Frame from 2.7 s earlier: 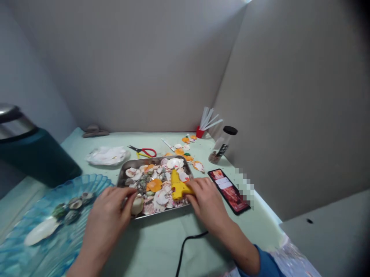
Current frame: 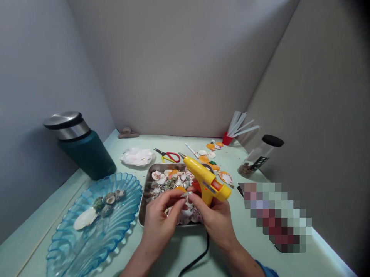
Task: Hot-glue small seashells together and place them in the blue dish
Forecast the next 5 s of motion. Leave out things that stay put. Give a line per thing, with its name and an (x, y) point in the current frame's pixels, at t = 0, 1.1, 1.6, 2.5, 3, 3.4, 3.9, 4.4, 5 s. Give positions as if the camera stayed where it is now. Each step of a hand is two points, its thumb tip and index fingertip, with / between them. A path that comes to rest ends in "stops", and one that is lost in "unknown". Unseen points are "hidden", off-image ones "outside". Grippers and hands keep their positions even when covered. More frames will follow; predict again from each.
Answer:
yellow hot glue gun: (207, 180) (198, 208) (191, 211) (191, 211) (191, 211) (195, 208) (192, 210) stops
small silver metal clip: (186, 195) (168, 187) stops
left hand: (183, 200)/(184, 196) (166, 187)/(165, 187) (165, 186)/(164, 187) stops
right hand: (190, 193)/(191, 188) (199, 211)/(195, 201) (192, 216)/(188, 205) (193, 215)/(188, 206) (192, 216)/(188, 206) (196, 212)/(191, 202) (193, 213)/(190, 203) (191, 219)/(188, 207) (194, 215)/(190, 205)

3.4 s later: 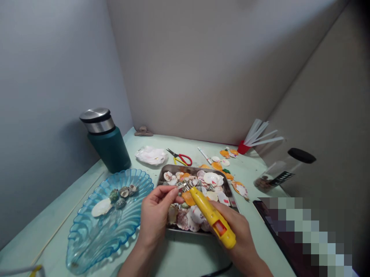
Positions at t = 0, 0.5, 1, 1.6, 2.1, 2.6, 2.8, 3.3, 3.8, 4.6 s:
yellow hot glue gun: (212, 215) (209, 218) (207, 219) (209, 219) (208, 219) (211, 218) (209, 219) (210, 218) (209, 220) (217, 210)
right hand: (211, 220)/(206, 209) (208, 221)/(205, 210) (206, 227)/(202, 213) (209, 223)/(205, 212) (206, 224)/(202, 213) (211, 222)/(206, 210) (208, 223)/(204, 211) (209, 221)/(205, 209) (210, 223)/(205, 211) (228, 218)/(216, 205)

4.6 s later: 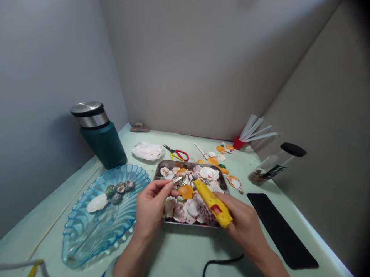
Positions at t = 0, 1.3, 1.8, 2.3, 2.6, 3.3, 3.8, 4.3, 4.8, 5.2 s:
yellow hot glue gun: (212, 202) (204, 207) stops
small green spiral seashell: hidden (175, 169) (160, 187) (161, 187) (158, 192) (160, 196) (160, 198) (162, 200) (165, 201) (170, 195)
small silver metal clip: (177, 180) (154, 183) (151, 190) (154, 196) (152, 197) (156, 199) (157, 200) (159, 201) (160, 201) (158, 197)
left hand: (173, 182)/(171, 183) (150, 183)/(151, 183) (147, 194)/(149, 192) (149, 200)/(152, 200) (148, 200)/(151, 202) (153, 202)/(156, 202) (154, 201)/(158, 202) (156, 201)/(159, 203) (158, 202)/(159, 203) (158, 198)/(156, 194)
right hand: (222, 209)/(211, 198) (175, 175)/(172, 170) (159, 186)/(163, 187) (161, 188)/(168, 187) (156, 197)/(161, 191) (163, 200)/(165, 190) (164, 196)/(168, 197) (166, 200)/(166, 199) (167, 207)/(166, 199) (175, 203)/(174, 197)

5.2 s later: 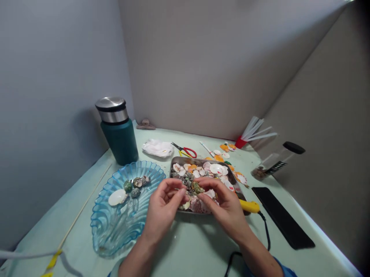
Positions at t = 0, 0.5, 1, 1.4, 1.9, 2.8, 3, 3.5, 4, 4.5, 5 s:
small green spiral seashell: (197, 187) (212, 180) (212, 179) (212, 182) (217, 183) (212, 183) (210, 182) (210, 182) (211, 183) (209, 184) (203, 179)
small silver metal clip: (186, 189) (206, 180) hidden hidden hidden hidden hidden hidden hidden hidden hidden
left hand: (188, 189)/(182, 186) (205, 181)/(206, 182) (205, 185)/(211, 185) (203, 193)/(214, 187) (207, 197)/(215, 184) (207, 187)/(200, 176) (206, 184)/(198, 175) (207, 183)/(201, 182) (206, 183)/(205, 177) (210, 187)/(209, 177) (198, 179)/(204, 174)
right hand: (202, 194)/(201, 188) (218, 185)/(219, 177) (215, 186)/(215, 177) (214, 189)/(212, 176) (218, 191)/(216, 178) (215, 189)/(213, 179) (213, 190)/(215, 176) (216, 187)/(216, 183) (218, 187)/(216, 180) (219, 188)/(209, 179) (227, 185)/(221, 181)

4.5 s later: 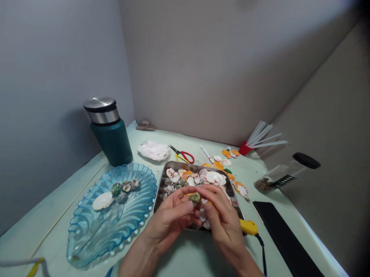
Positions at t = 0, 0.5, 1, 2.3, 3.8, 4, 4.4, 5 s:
small green spiral seashell: (195, 198) (190, 191) (192, 198) (195, 194) (196, 196) (195, 196) (194, 193) (194, 197)
left hand: (194, 202)/(198, 189) (184, 190)/(191, 185) (189, 193)/(196, 188) (193, 198)/(196, 188) (196, 201)/(196, 191) (195, 200)/(195, 191) (190, 196)/(194, 186) (184, 191)/(192, 192)
right hand: (206, 203)/(196, 192) (216, 201)/(209, 195) (199, 207)/(195, 198) (204, 197)/(198, 196) (203, 199)/(203, 207) (204, 201)/(201, 204) (208, 199)/(203, 195) (199, 205)/(195, 194)

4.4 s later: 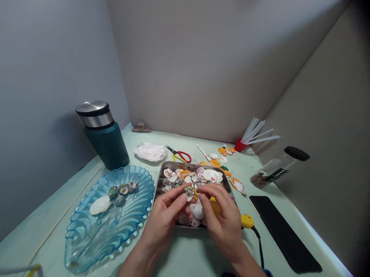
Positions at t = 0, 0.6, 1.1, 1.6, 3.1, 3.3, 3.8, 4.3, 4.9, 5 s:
yellow hot glue gun: (215, 207) (215, 207) (215, 207) (215, 207) (215, 207) (215, 207) (215, 207) (215, 207) (225, 215) (232, 210)
small green spiral seashell: (190, 191) (189, 194) (190, 195) (191, 196) (114, 180) (115, 183) (116, 186) stops
left hand: (187, 195)/(191, 184) (181, 190)/(189, 191) (189, 199)/(189, 184) (190, 202)/(190, 186) (115, 179)/(112, 180) (112, 178)/(113, 178) (111, 181)/(117, 179) (152, 186)/(157, 183) (172, 201)/(182, 197) (172, 200)/(181, 196)
right hand: (204, 196)/(199, 192) (196, 202)/(191, 192) (197, 201)/(192, 191) (197, 201)/(192, 192) (194, 205)/(192, 198) (196, 207)/(193, 201) (208, 207)/(204, 202) (228, 218)/(225, 207) (227, 213)/(224, 205) (231, 210)/(226, 203)

